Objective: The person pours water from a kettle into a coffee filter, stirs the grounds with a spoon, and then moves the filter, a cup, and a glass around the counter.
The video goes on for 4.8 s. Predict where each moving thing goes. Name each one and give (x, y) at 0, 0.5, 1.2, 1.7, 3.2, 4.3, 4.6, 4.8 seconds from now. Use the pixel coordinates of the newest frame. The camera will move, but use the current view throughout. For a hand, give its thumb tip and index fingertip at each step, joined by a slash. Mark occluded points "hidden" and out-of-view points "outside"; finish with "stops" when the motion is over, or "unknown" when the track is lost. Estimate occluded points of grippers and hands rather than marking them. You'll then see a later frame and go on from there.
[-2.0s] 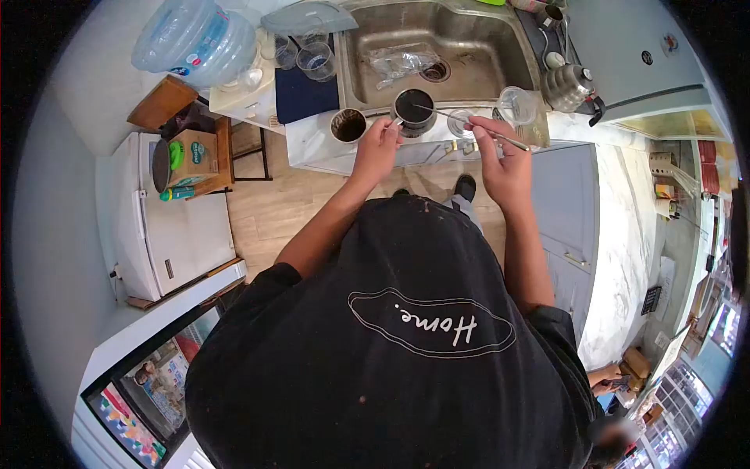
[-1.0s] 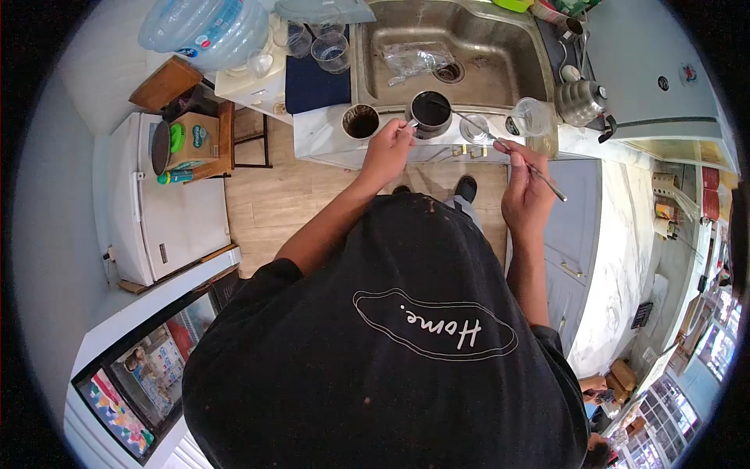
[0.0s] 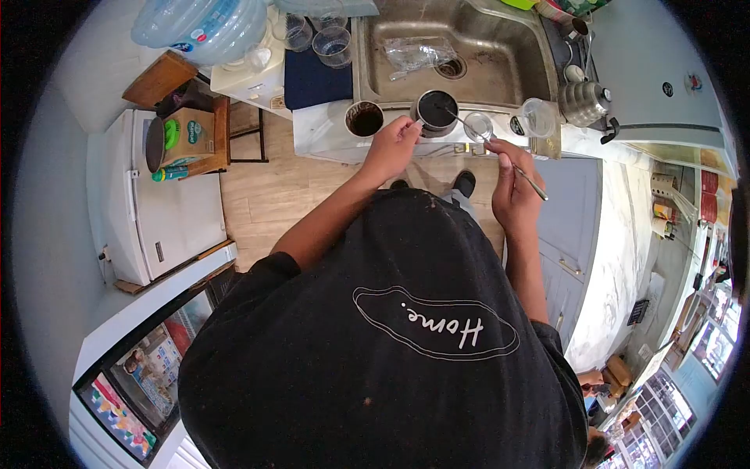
long metal bar spoon: (491, 143) (488, 138) (493, 144) (486, 142) (495, 137) (489, 141) (495, 138) (500, 127)
right hand: (503, 153)/(495, 146) (501, 150)/(493, 144) (510, 153)/(499, 147) (502, 147)/(491, 142) (507, 145)/(500, 141) (499, 148)/(491, 145) (506, 144)/(500, 142) (513, 134)/(505, 132)

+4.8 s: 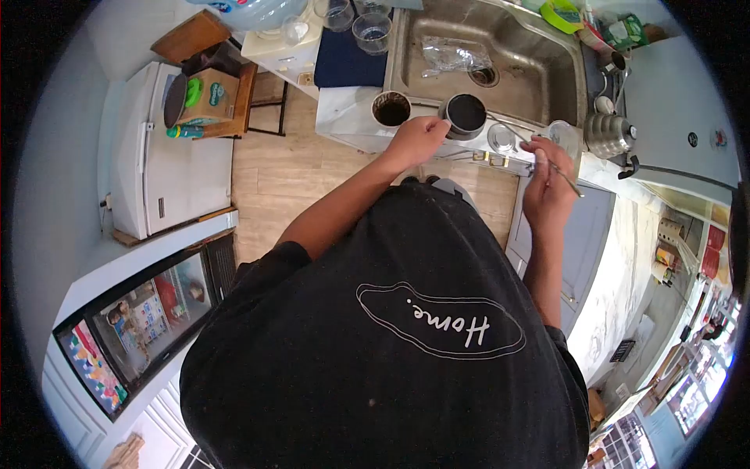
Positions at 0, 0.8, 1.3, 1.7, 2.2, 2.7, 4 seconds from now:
long metal bar spoon: (527, 142) (539, 136) (542, 141) (545, 142) (543, 146) (536, 137) (539, 132)
right hand: (538, 151)/(531, 148) (547, 146)/(543, 142) (550, 149)/(546, 144) (554, 149)/(547, 146) (548, 150)/(542, 145) (542, 145)/(536, 140) (548, 140)/(541, 136)

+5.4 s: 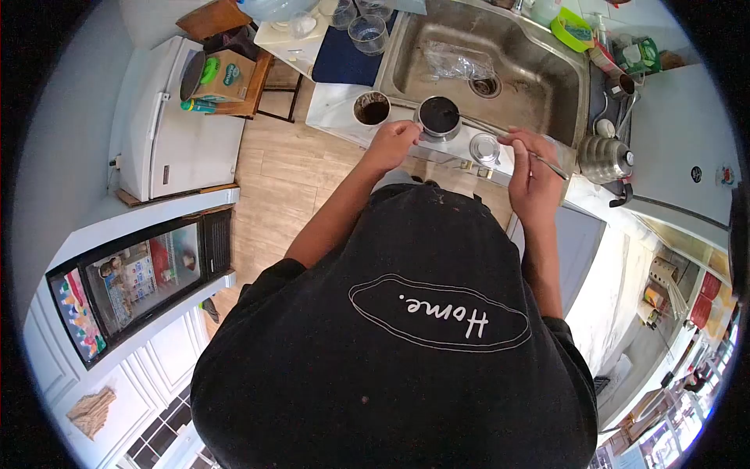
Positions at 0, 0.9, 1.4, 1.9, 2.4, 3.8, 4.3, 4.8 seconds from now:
right hand: (516, 143)/(509, 141) (507, 152)/(504, 149) (505, 155)/(501, 151) (502, 148)/(496, 144) (506, 144)/(500, 140) stops

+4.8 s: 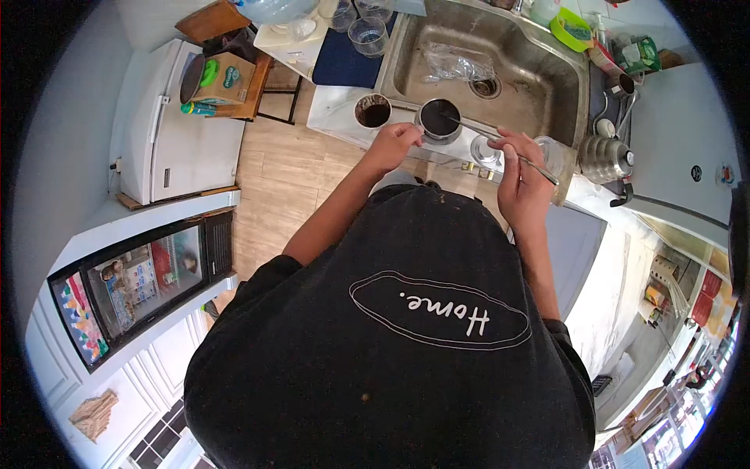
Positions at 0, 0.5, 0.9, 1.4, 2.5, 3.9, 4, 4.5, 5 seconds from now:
long metal bar spoon: (500, 141) (502, 141) (497, 140) (500, 150) (488, 150) (489, 153) (481, 153) (480, 150) (486, 146)
right hand: (509, 147)/(500, 145) (511, 148)/(502, 146) (507, 151)/(497, 146) (508, 160)/(501, 155) (495, 160)/(489, 154) (496, 161)/(490, 155) (489, 161)/(482, 155) (489, 156)/(482, 151) (495, 155)/(487, 149)

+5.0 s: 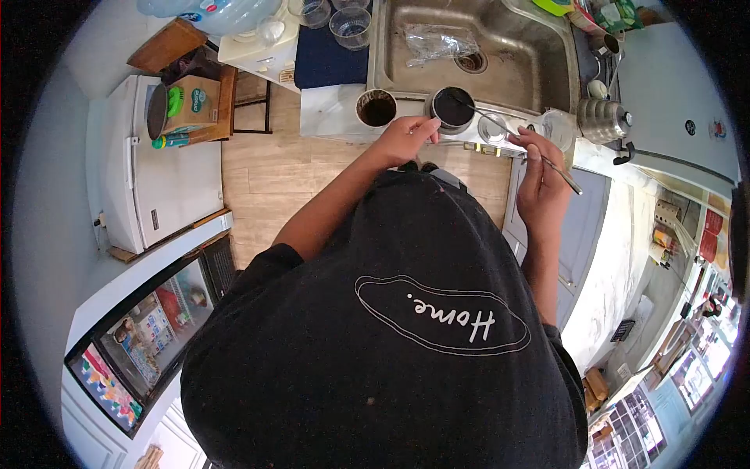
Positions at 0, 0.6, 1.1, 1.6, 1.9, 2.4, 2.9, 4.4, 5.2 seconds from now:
long metal bar spoon: (519, 137) (522, 145) (517, 146) (515, 145) (517, 153) (512, 147) (518, 145) (534, 151) (540, 134)
right hand: (530, 146)/(520, 140) (534, 152)/(525, 146) (530, 153)/(520, 147) (525, 155)/(519, 148) (526, 161)/(521, 155) (523, 158)/(517, 151) (528, 155)/(522, 149) (567, 166)/(548, 159) (569, 135)/(553, 134)

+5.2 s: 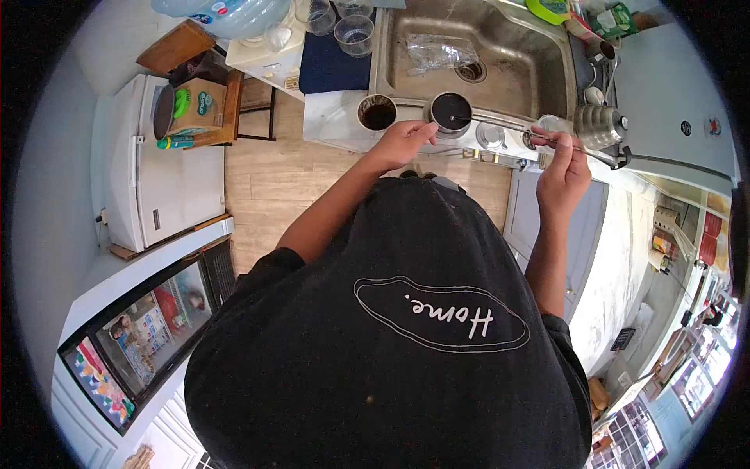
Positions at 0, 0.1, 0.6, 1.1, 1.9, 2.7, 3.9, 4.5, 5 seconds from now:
long metal bar spoon: (534, 134) (535, 134) (539, 121) (536, 95) (527, 91) (522, 121) (529, 115) (554, 161) (538, 175)
round metal coffee filter press disc: (452, 117) (452, 117) (452, 117) (454, 115) (451, 115) (442, 114) (453, 96) (493, 131) (483, 143)
right hand: (562, 134)/(547, 134) (564, 134)/(550, 133) (565, 116)/(548, 121) (562, 84)/(549, 88) (552, 74)/(538, 82) (562, 123)/(546, 122) (579, 130)/(564, 126) (592, 181)/(581, 174) (568, 193)/(558, 190)

